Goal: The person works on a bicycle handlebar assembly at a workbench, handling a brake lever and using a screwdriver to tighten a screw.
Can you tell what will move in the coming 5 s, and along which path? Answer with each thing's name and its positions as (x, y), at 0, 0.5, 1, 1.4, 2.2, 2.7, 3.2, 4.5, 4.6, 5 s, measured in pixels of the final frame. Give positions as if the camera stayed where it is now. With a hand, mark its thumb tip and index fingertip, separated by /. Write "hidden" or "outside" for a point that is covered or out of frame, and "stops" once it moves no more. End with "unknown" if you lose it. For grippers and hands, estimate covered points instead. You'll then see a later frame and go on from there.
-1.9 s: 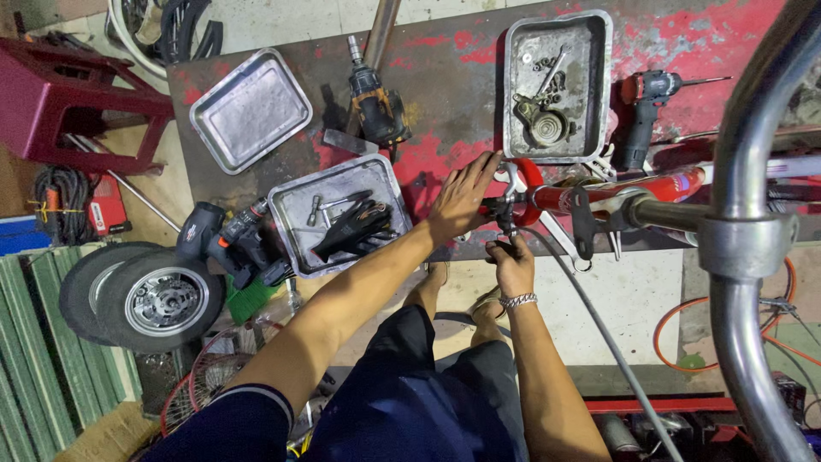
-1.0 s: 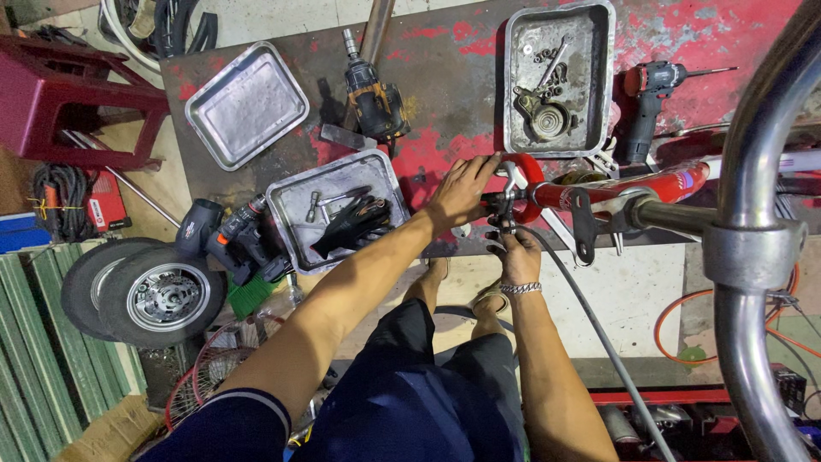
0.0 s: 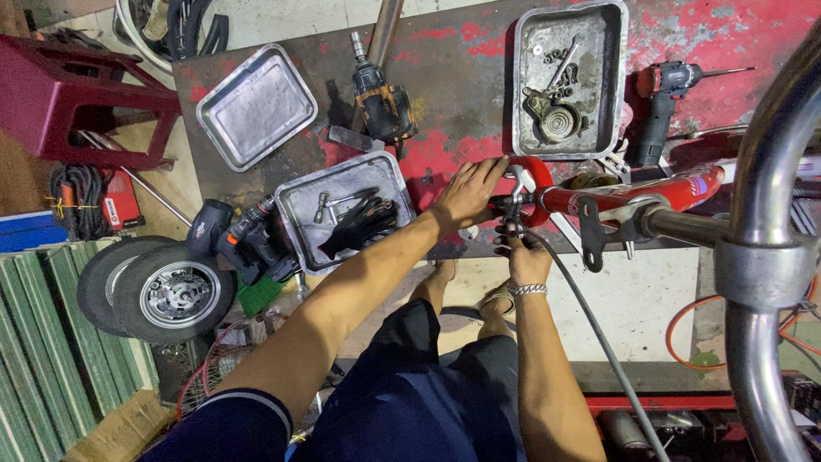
left hand: (487, 209)/(503, 157) (486, 210)/(505, 158) (485, 215)/(504, 164) (486, 215)/(504, 164) (488, 216)/(500, 165) (485, 212)/(498, 173) stops

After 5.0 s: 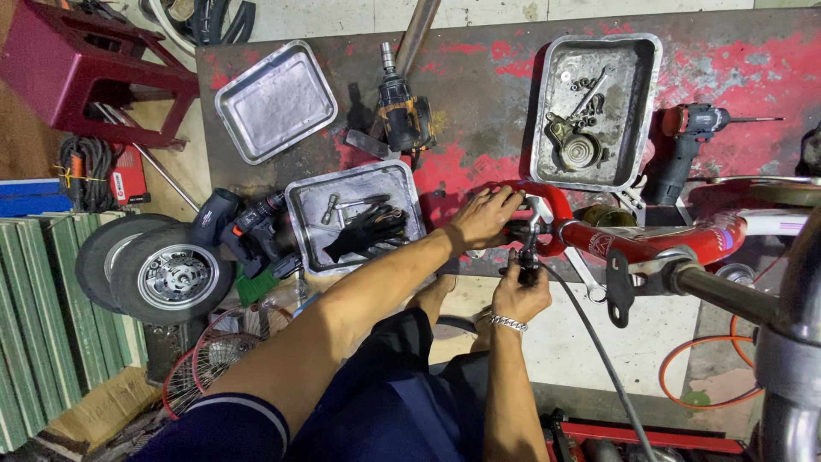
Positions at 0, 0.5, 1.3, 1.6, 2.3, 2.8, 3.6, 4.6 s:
small metal bolt with nut: hidden hidden hidden (530, 264) (508, 273) (506, 282) (534, 307) (516, 290)
left hand: (502, 225)/(520, 194) (505, 235)/(521, 193) (503, 237)/(520, 192) (503, 240)/(519, 191) (501, 261)/(491, 233) (504, 277)/(501, 264) (515, 292)/(515, 283) (513, 291)/(513, 284)
right hand: (515, 256)/(522, 258) (519, 263)/(521, 263) (522, 258)/(518, 258) (532, 260)/(526, 260) (523, 273)/(516, 271) (516, 282)/(512, 280) (547, 309)/(534, 306) (525, 299)/(520, 294)

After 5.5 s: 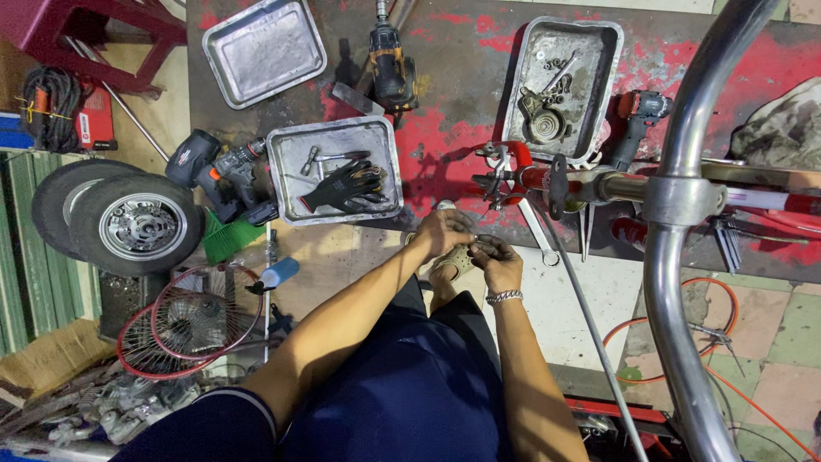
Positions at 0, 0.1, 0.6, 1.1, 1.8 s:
small metal bolt with nut: (472, 239) (471, 237) (482, 233) (488, 212) (495, 217)
left hand: (471, 240)/(470, 227) (473, 230)/(470, 216) (484, 214)/(482, 197) (481, 216)/(479, 200) (478, 219)/(480, 208)
right hand: (474, 249)/(480, 239) (473, 249)/(479, 240) (474, 240)/(476, 232) (488, 220)/(492, 216) (494, 221)/(498, 220)

